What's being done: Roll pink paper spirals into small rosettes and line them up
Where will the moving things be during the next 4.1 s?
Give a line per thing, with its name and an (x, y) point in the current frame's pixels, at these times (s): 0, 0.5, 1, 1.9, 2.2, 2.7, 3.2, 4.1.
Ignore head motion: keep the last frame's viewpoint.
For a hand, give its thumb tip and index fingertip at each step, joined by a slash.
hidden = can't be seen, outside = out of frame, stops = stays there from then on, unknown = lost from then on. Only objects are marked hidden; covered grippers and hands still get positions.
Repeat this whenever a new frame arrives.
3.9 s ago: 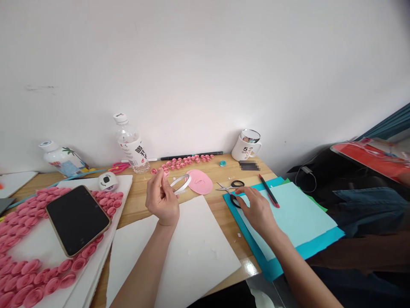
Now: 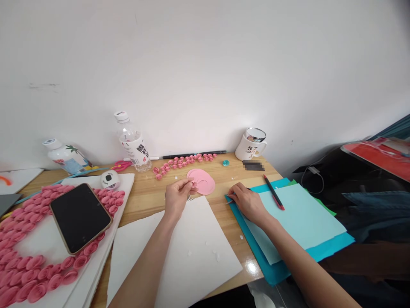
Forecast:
right hand: (236, 192)/(236, 195) (237, 192)/(236, 194) (215, 184)/(217, 180) (209, 191)/(207, 189) (209, 193)/(207, 190) (207, 194)/(210, 187) (209, 188)/(211, 186) (211, 188)/(211, 184)

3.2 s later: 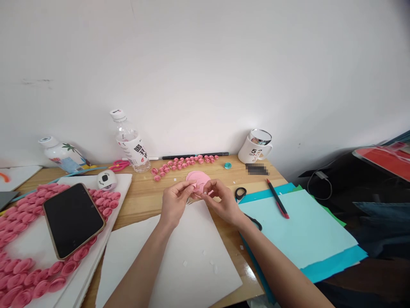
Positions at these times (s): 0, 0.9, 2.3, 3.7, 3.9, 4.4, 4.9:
small pink paper rosette: (194, 186) (193, 185) (197, 186) (201, 188) (203, 189) (202, 191) (201, 192)
left hand: (201, 185)/(202, 182) (200, 184)/(200, 181) (202, 186)/(202, 182) (206, 188)/(205, 182) (208, 188)/(207, 183) (207, 189)/(208, 184) (208, 191)/(210, 187)

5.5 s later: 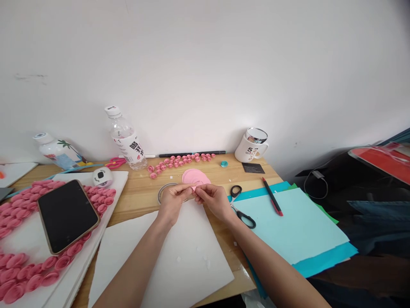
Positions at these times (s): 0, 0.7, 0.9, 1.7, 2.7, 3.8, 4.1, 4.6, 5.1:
small pink paper rosette: (193, 189) (185, 182) (185, 182) (194, 184) (195, 190) (192, 187) (193, 188) (196, 189) (201, 185)
left hand: (199, 188)/(202, 184) (192, 182)/(192, 178) (190, 181)/(190, 179) (198, 184)/(199, 181) (202, 188)/(201, 188) (201, 189)/(199, 184) (202, 191)/(200, 186) (203, 193)/(204, 189) (198, 192)/(199, 182)
right hand: (201, 188)/(200, 193) (206, 184)/(206, 192) (198, 197)/(202, 197) (204, 191)/(198, 191) (204, 191)/(207, 194) (200, 190)/(200, 186) (201, 190)/(200, 185) (202, 189)/(203, 187) (208, 183)/(207, 181)

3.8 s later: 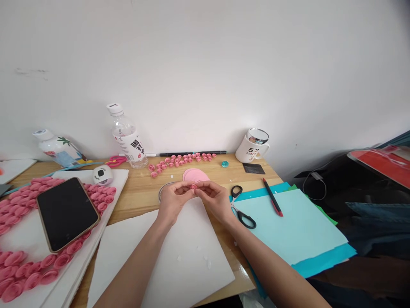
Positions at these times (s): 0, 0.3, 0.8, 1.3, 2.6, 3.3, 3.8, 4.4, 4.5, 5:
small pink paper rosette: (193, 187) (194, 188) (197, 188) (202, 184) (205, 163) stops
left hand: (202, 189)/(200, 183) (203, 190)/(202, 185) (205, 192)/(205, 188) (199, 192)/(200, 181) (186, 188)/(192, 179) (186, 188)/(192, 179) (186, 187)/(193, 180) (186, 177)/(192, 179) (186, 175)/(194, 178) (192, 182)/(193, 177)
right hand: (202, 190)/(201, 186) (202, 189)/(201, 184) (203, 189)/(204, 186) (209, 183)/(208, 181) (210, 164)/(210, 166) (209, 163)/(209, 163) (209, 162)/(209, 165) (198, 168)/(197, 171) (196, 174)/(194, 176) (194, 188)/(191, 184)

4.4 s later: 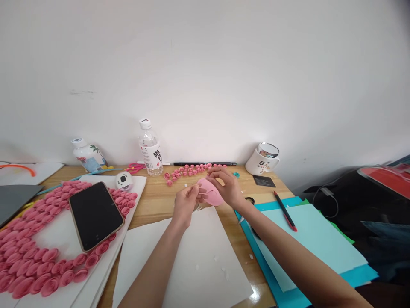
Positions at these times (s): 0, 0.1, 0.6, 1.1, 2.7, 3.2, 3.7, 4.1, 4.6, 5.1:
left hand: (205, 184)/(210, 187) (206, 182)/(212, 186) (213, 189)/(213, 185) (211, 187)/(213, 189) (204, 190)/(204, 186) (201, 192)/(204, 186) (197, 193)/(202, 186) (198, 194)/(204, 187) (203, 192)/(207, 190) (217, 189)/(214, 187)
right hand: (216, 177)/(215, 179) (214, 182)/(213, 184) (214, 195)/(212, 191) (214, 194)/(210, 191) unknown

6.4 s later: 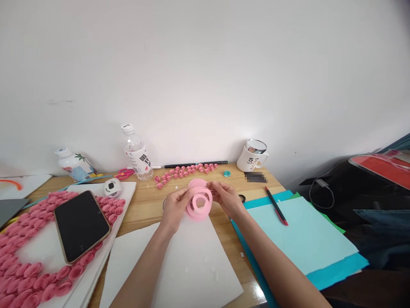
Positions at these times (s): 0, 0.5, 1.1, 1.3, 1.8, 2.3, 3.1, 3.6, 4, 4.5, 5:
black-handled scissors: (239, 210) (239, 210) (239, 214) (236, 211) (223, 208) (219, 211) (220, 212) (220, 211) (220, 211) (235, 206) (243, 207)
left hand: (200, 190)/(203, 191) (197, 188)/(198, 196) (197, 188)/(197, 195) (195, 187)/(195, 196) (196, 187)/(196, 196) (197, 189)/(197, 197) (198, 190)/(198, 197) (198, 190)/(199, 197) (197, 190)/(198, 198) (198, 190)/(199, 196) (202, 191)/(204, 192)
right hand: (219, 181)/(212, 186) (216, 187)/(215, 187) (258, 218)/(242, 205) (250, 212)/(240, 202) (230, 219)/(220, 209) (221, 221)/(219, 215) (223, 222)/(222, 218) (223, 223)/(221, 218) (222, 223)/(223, 221) (243, 215)/(239, 208) (211, 195)/(208, 193)

